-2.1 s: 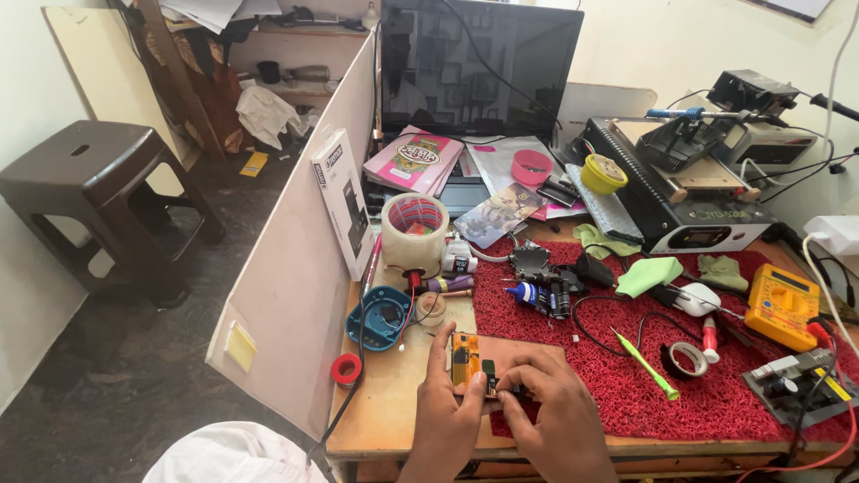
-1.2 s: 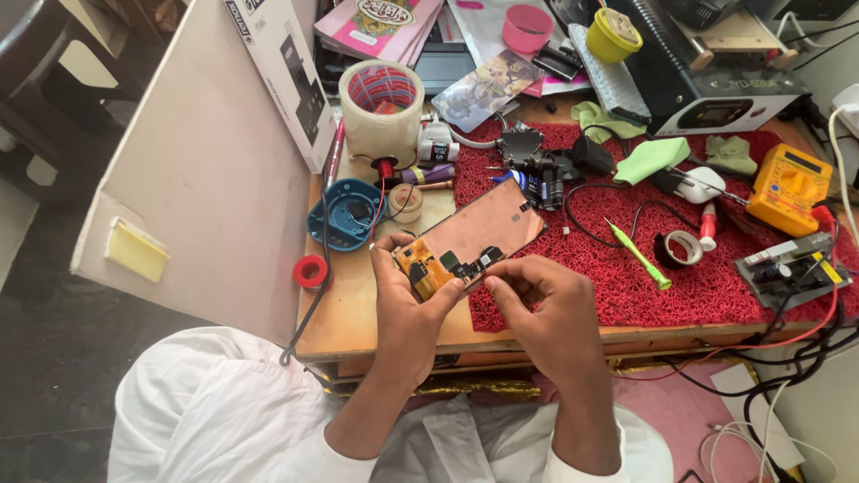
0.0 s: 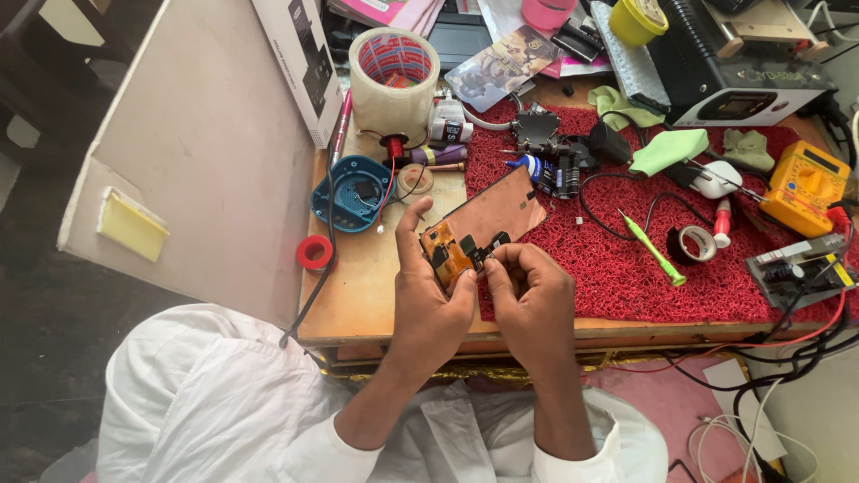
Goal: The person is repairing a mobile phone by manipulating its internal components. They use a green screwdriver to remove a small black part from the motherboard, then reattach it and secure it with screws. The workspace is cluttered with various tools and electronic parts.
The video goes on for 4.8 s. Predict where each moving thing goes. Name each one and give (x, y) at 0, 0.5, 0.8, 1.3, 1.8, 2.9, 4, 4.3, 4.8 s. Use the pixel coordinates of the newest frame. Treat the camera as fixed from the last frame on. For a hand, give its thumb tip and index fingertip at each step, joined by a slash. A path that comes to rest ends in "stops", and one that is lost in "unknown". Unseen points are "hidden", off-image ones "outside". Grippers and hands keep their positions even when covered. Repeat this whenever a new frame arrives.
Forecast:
copper-backed phone display panel: (482, 227) (480, 227) (480, 226) (480, 225) (481, 224) (480, 223) (486, 222) (492, 214) (490, 209)
left hand: (466, 272)/(424, 200) (465, 270)/(420, 198) (465, 269)/(422, 196) (465, 270)/(425, 195) (466, 269)/(429, 200) (466, 269)/(433, 203) (471, 259)/(481, 263) (477, 263)/(487, 261) (485, 272)/(472, 241)
right hand: (490, 262)/(491, 263) (488, 263)/(489, 266) (488, 263)/(489, 264) (487, 264)/(490, 264) (486, 263)/(488, 265) (487, 262)/(489, 263) (499, 257)/(496, 257) (502, 255)/(499, 255) (506, 250)/(507, 249)

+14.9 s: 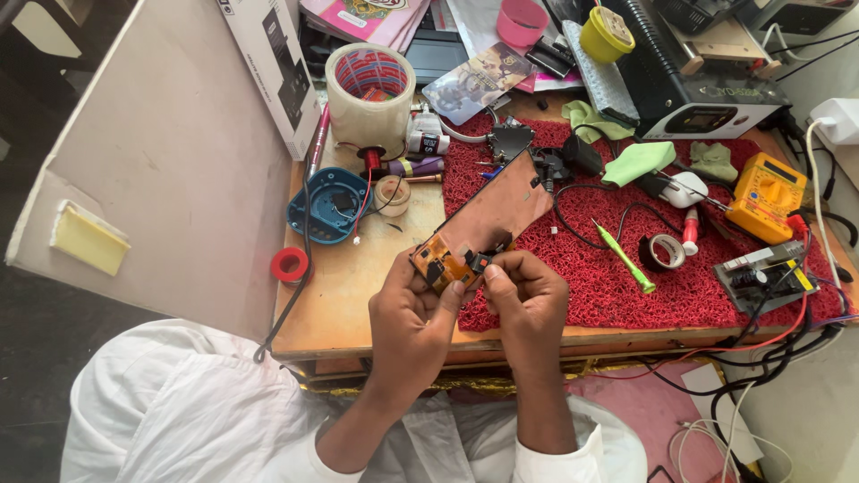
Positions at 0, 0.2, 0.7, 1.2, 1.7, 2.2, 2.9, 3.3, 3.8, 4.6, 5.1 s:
copper-backed phone display panel: (483, 223) (482, 223) (481, 221) (483, 232) (497, 262) (495, 266) (503, 288) stops
small black square part: (472, 260) (474, 259) (491, 264) (526, 279) (567, 283) (554, 275) (573, 273) (578, 266) (570, 271) (566, 272) (518, 286)
left hand: (458, 281)/(449, 254) (456, 280)/(445, 248) (452, 279)/(444, 243) (458, 282)/(444, 239) (481, 300)/(471, 254) (489, 295)/(469, 251) (474, 401)/(476, 352) (432, 390)/(432, 338) (434, 385)/(433, 337) (470, 331)/(471, 303) (508, 306)/(520, 279)
right hand: (492, 268)/(488, 275) (493, 268)/(488, 273) (506, 267)/(500, 272) (547, 280)/(534, 288) (590, 282)/(578, 300) (582, 277)/(566, 291) (601, 273)/(581, 288) (611, 269)/(587, 287) (595, 274)/(579, 286) (591, 274)/(574, 285) (538, 280)/(527, 285)

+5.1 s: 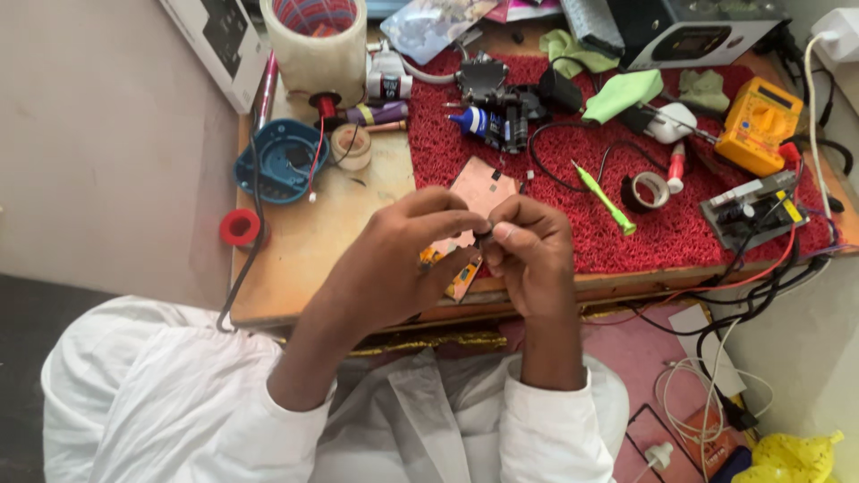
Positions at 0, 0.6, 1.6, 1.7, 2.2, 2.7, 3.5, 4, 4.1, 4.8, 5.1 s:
small black square part: (483, 233) (458, 236) (462, 230) (459, 249) (460, 253) (459, 247) (461, 257) (460, 260) (458, 264) (453, 261) (447, 261)
left hand: (471, 256)/(482, 225) (445, 238)/(456, 214) (445, 231)/(456, 210) (443, 245)/(454, 220) (441, 243)/(453, 221) (455, 259)/(453, 222) (449, 261)/(454, 250) (446, 263)/(454, 253) (448, 265)/(450, 255) (441, 259)/(435, 250) (442, 256)/(433, 222)
right hand: (507, 226)/(496, 233) (459, 254)/(468, 235) (483, 233)/(484, 212) (480, 248)/(480, 228) (486, 251)/(484, 229) (475, 254)/(474, 234) (469, 273)/(477, 238) (467, 269)/(484, 237) (466, 271)/(482, 241) (459, 275)/(467, 250) (458, 276)/(462, 262)

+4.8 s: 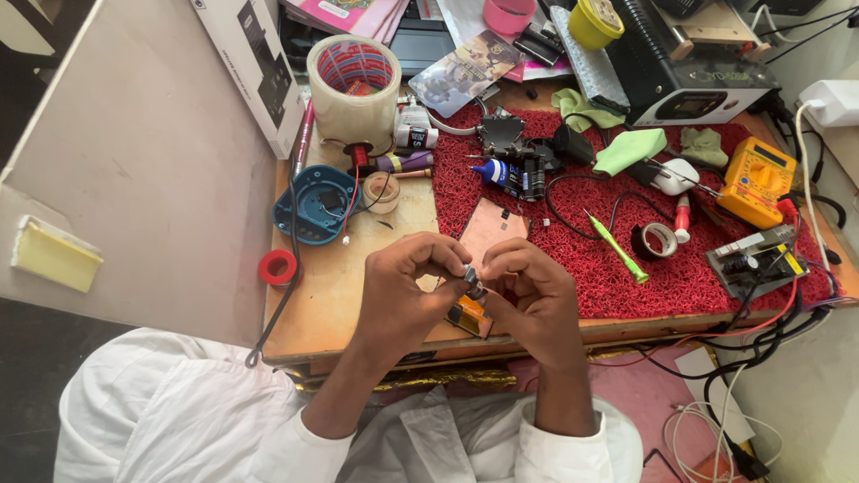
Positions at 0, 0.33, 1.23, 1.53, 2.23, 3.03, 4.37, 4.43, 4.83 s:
left hand: (462, 282)/(458, 272) (463, 278)/(457, 245) (462, 283)/(461, 268) (468, 287)/(467, 277) (445, 261)/(450, 249) (443, 269)/(449, 256) (463, 280)/(456, 252) stops

